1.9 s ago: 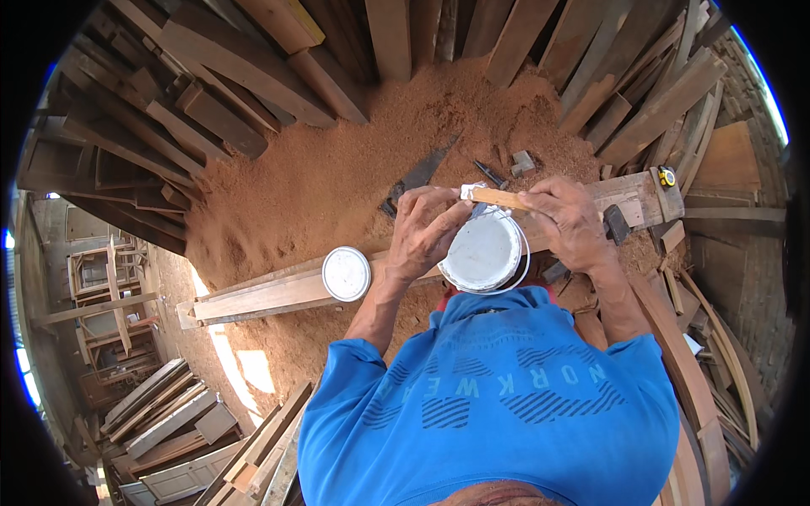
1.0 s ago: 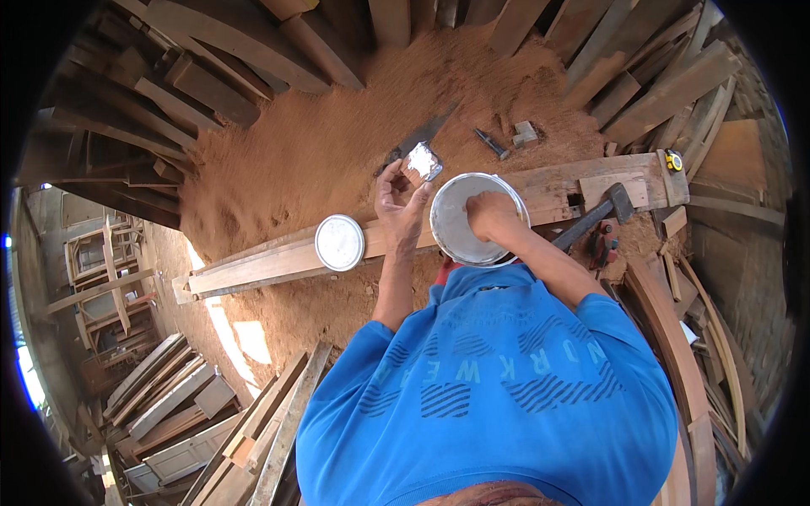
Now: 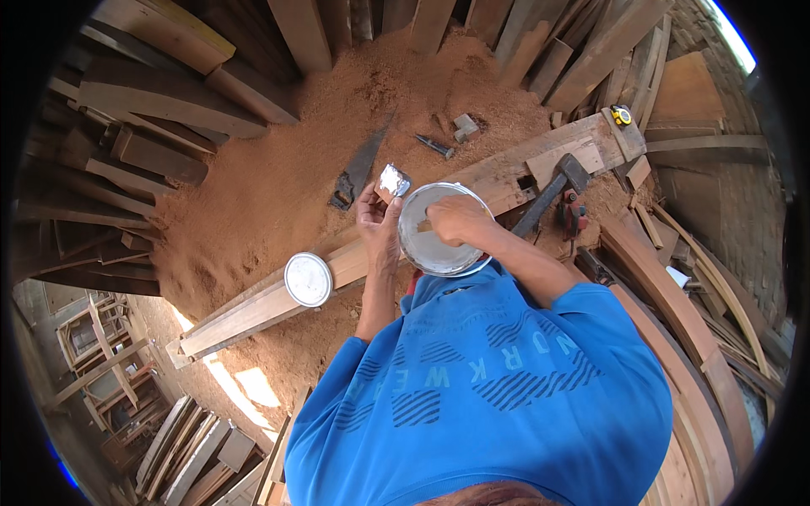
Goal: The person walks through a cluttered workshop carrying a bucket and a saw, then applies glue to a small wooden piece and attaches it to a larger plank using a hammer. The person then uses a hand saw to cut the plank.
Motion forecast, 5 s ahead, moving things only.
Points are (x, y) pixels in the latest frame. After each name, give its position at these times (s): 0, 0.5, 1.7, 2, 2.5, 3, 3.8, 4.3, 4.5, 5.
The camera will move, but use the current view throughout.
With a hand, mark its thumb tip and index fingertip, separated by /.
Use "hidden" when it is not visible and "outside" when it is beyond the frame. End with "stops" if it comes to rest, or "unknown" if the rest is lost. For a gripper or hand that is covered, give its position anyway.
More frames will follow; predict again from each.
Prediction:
flat wooden glue stick: (427, 226) (550, 190) (542, 186) (532, 189) (527, 190) (530, 183) (451, 223) (434, 212) (457, 210) (541, 185)
right hand: (451, 228)/(446, 222) (561, 205)/(558, 198) (560, 195)/(552, 192) (551, 198)/(548, 193) (545, 192)/(542, 185) (541, 189)/(540, 185) (473, 231)/(460, 221) (453, 222)/(449, 212) (477, 222)/(469, 206) (549, 198)/(552, 193)

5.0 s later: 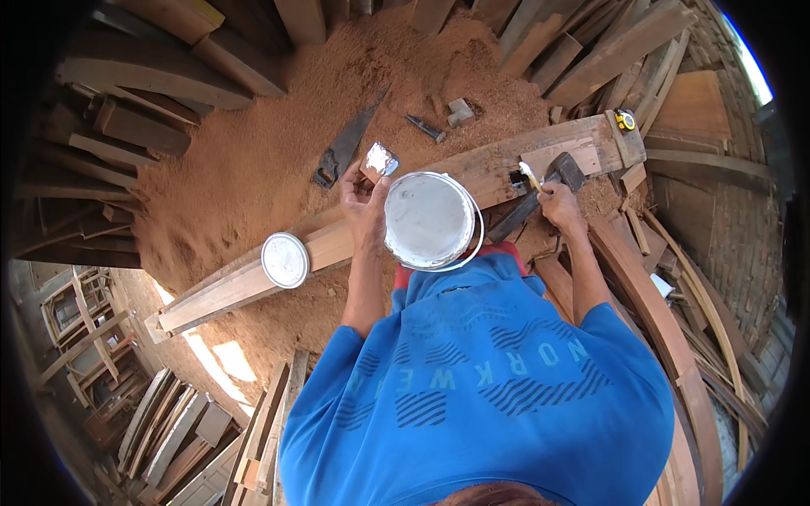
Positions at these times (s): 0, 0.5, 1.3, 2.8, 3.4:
round white bucket lid: (285, 261) (285, 261) (285, 261) (285, 261) (301, 256)
flat wooden glue stick: (533, 180) (522, 183) (526, 169) (294, 238) (278, 231)
small wooden block: (378, 163) (376, 165) (379, 164) (249, 256) (277, 259)
left hand: (385, 178)/(363, 162) (384, 181)/(361, 166) (385, 180)/(363, 163) (250, 262)/(247, 262) (276, 266)/(275, 264)
right hand: (539, 194)/(543, 189) (526, 196)/(525, 204) (530, 180)/(532, 177) (334, 244)/(347, 225) (305, 237)/(313, 221)

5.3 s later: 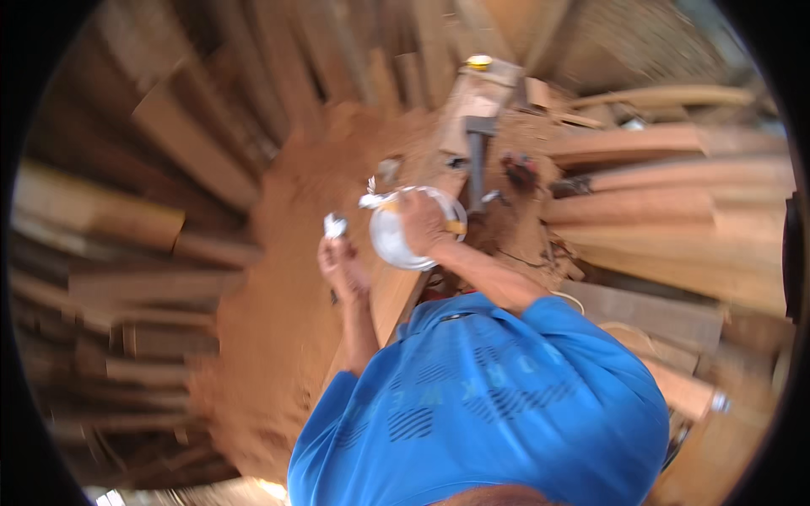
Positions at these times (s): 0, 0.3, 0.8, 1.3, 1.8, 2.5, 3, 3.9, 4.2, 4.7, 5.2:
white glue bucket: (416, 231) (416, 231) (416, 231) (416, 231) (416, 231) (416, 231) (419, 235) (561, 342) (562, 361) (555, 355) (564, 352)
round white bucket lid: (408, 229) (411, 229) (415, 234) (415, 234) (415, 234) (415, 234) (418, 233) (574, 343) (568, 363) (558, 355) (567, 353)
flat wooden glue stick: (402, 210) (409, 227) (425, 242) (425, 242) (425, 242) (420, 241) (405, 229) (600, 342) (585, 358) (565, 349) (586, 353)
small wooden block: (335, 228) (332, 211) (358, 210) (402, 222) (417, 221) (412, 214) (372, 207) (537, 223) (547, 265) (533, 285) (538, 275)
left hand: (338, 240)/(333, 237) (332, 224)/(328, 217) (356, 225)/(346, 212) (397, 239)/(389, 212) (413, 235)/(405, 212) (410, 229)/(400, 205) (366, 225)/(357, 203) (530, 229)/(530, 210) (545, 273)/(541, 253) (532, 294)/(528, 271) (540, 283)/(532, 264)
right hand: (404, 211)/(401, 193) (406, 228)/(414, 205) (464, 214)/(468, 210) (458, 241)/(460, 242) (464, 232)/(462, 228) (445, 251)/(461, 227) (425, 222)/(424, 234) (583, 344)/(577, 345) (567, 363)/(561, 364) (549, 366)/(546, 368) (555, 321)/(553, 322)

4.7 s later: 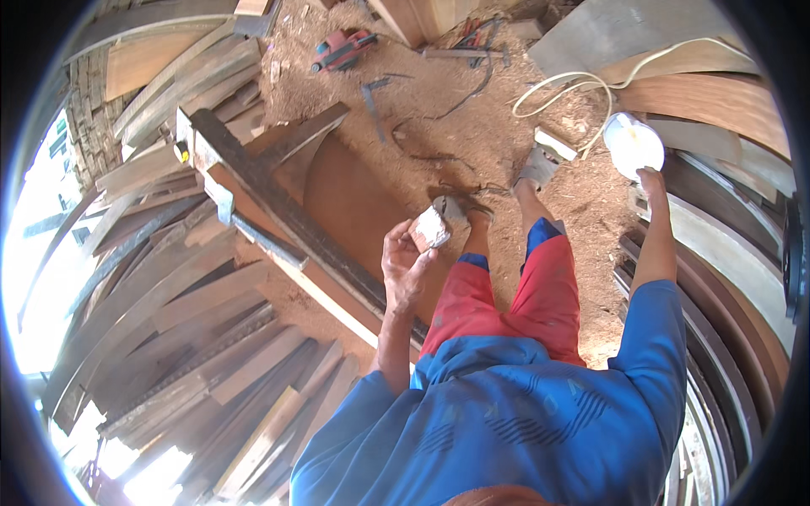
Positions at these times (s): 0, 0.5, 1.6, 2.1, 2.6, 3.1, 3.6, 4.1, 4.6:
flat wooden glue stick: (634, 134) (653, 152) hidden hidden hidden hidden hidden hidden hidden
small wooden block: (432, 229) (344, 290) (250, 262) (255, 257) (251, 260) (255, 257) (262, 256) stops
large black mallet: (249, 229) (249, 229) (238, 240) (236, 264) (269, 247) (266, 247) (267, 245) (264, 240) (275, 239)
left hand: (434, 251)/(407, 222) (396, 273)/(383, 239) (287, 245)/(268, 231) (287, 238)/(273, 223) (289, 237)/(264, 226) (293, 233)/(260, 224) (296, 239)/(279, 233) stops
right hand: (637, 168)/(639, 168) (566, 146)/(569, 145) (283, 255)/(282, 234) (274, 276)/(270, 255) (305, 251)/(298, 235) (300, 251)/(295, 237) (296, 250)/(292, 233) (292, 245)/(289, 229) (303, 244)/(302, 232)

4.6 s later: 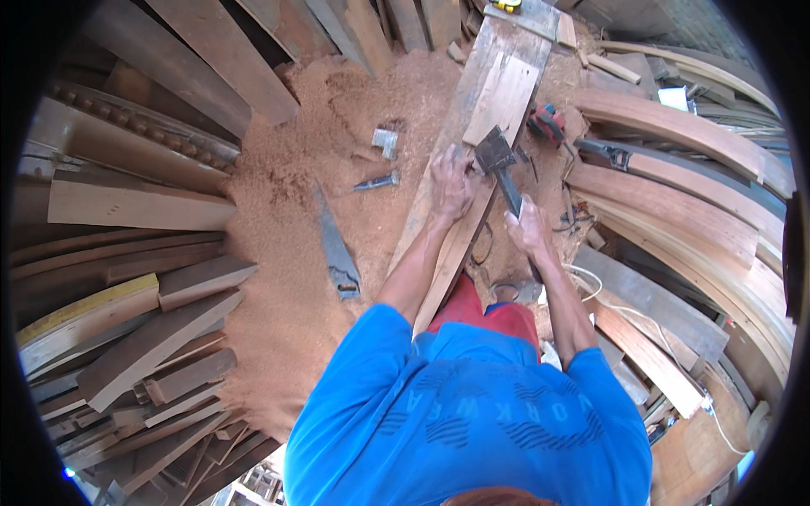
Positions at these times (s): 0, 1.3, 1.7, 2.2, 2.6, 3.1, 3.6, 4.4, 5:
small wooden block: (477, 166) (510, 189) (510, 189) (510, 189) (510, 189) (510, 189) (510, 189) (488, 169) hidden
large black mallet: (505, 178) (550, 200) (555, 184) (541, 192) (541, 191) (518, 116) (477, 97) stops
long notched wooden plank: (456, 250) (449, 268) (464, 275) (459, 278) (459, 278) (459, 278) (455, 276) (456, 231) (414, 237)
left hand: (463, 175)/(469, 157) (481, 247)/(458, 200) (494, 257)/(474, 206) (497, 257)/(475, 207) (498, 257)/(477, 207) (497, 259)/(476, 207) (500, 260)/(477, 206) (468, 239)/(443, 200) (445, 246)/(426, 216)
right hand: (508, 211)/(518, 205) (547, 233)/(553, 226) (550, 215)/(554, 202) (546, 216)/(554, 202) (543, 215)/(552, 203) (507, 125)/(509, 132) (480, 119)/(479, 122) (509, 144)/(514, 141) (570, 229)/(569, 230)

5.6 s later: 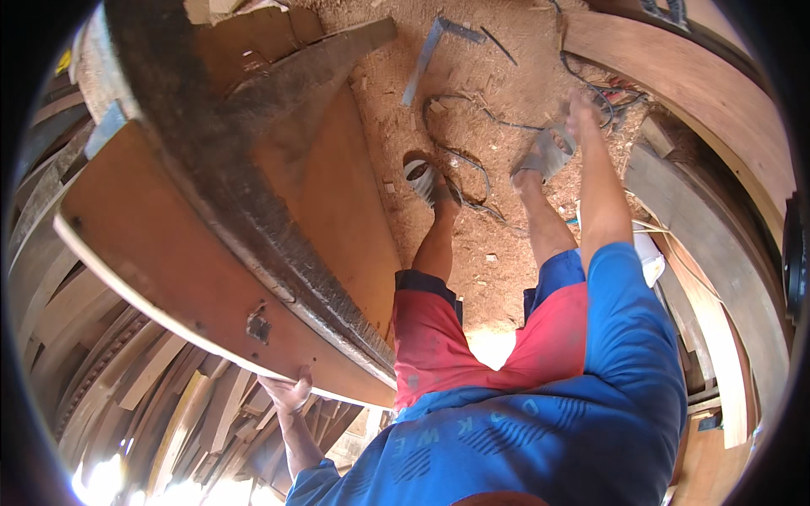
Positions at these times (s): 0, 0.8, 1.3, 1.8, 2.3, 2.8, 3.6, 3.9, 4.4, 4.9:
small wooden block: hidden (245, 306) (268, 326) stops
long notched wooden plank: (272, 344) (309, 319) (320, 375) (320, 385) stops
small wooden-handled hammer: hidden (535, 103) (177, 435) (207, 433) (287, 354) (260, 350) (262, 352) (233, 309) (223, 296) (269, 359)
left hand: (305, 368)/(286, 351) (326, 329)/(277, 298) (373, 320)/(302, 303) (351, 322)/(298, 306) (350, 322)/(296, 305) (348, 322)/(295, 310) (354, 325)/(299, 310) (351, 323)/(299, 306) (359, 327)/(295, 309) (363, 320)/(299, 303)
right hand: (568, 88)/(569, 101) (558, 189)/(574, 188) (267, 469)/(265, 454) (248, 458)/(193, 439) (325, 399)/(286, 355) (298, 407)/(260, 357) (308, 408)/(280, 370) (269, 353)/(232, 313) (268, 348)/(249, 315) (320, 413)/(271, 368)

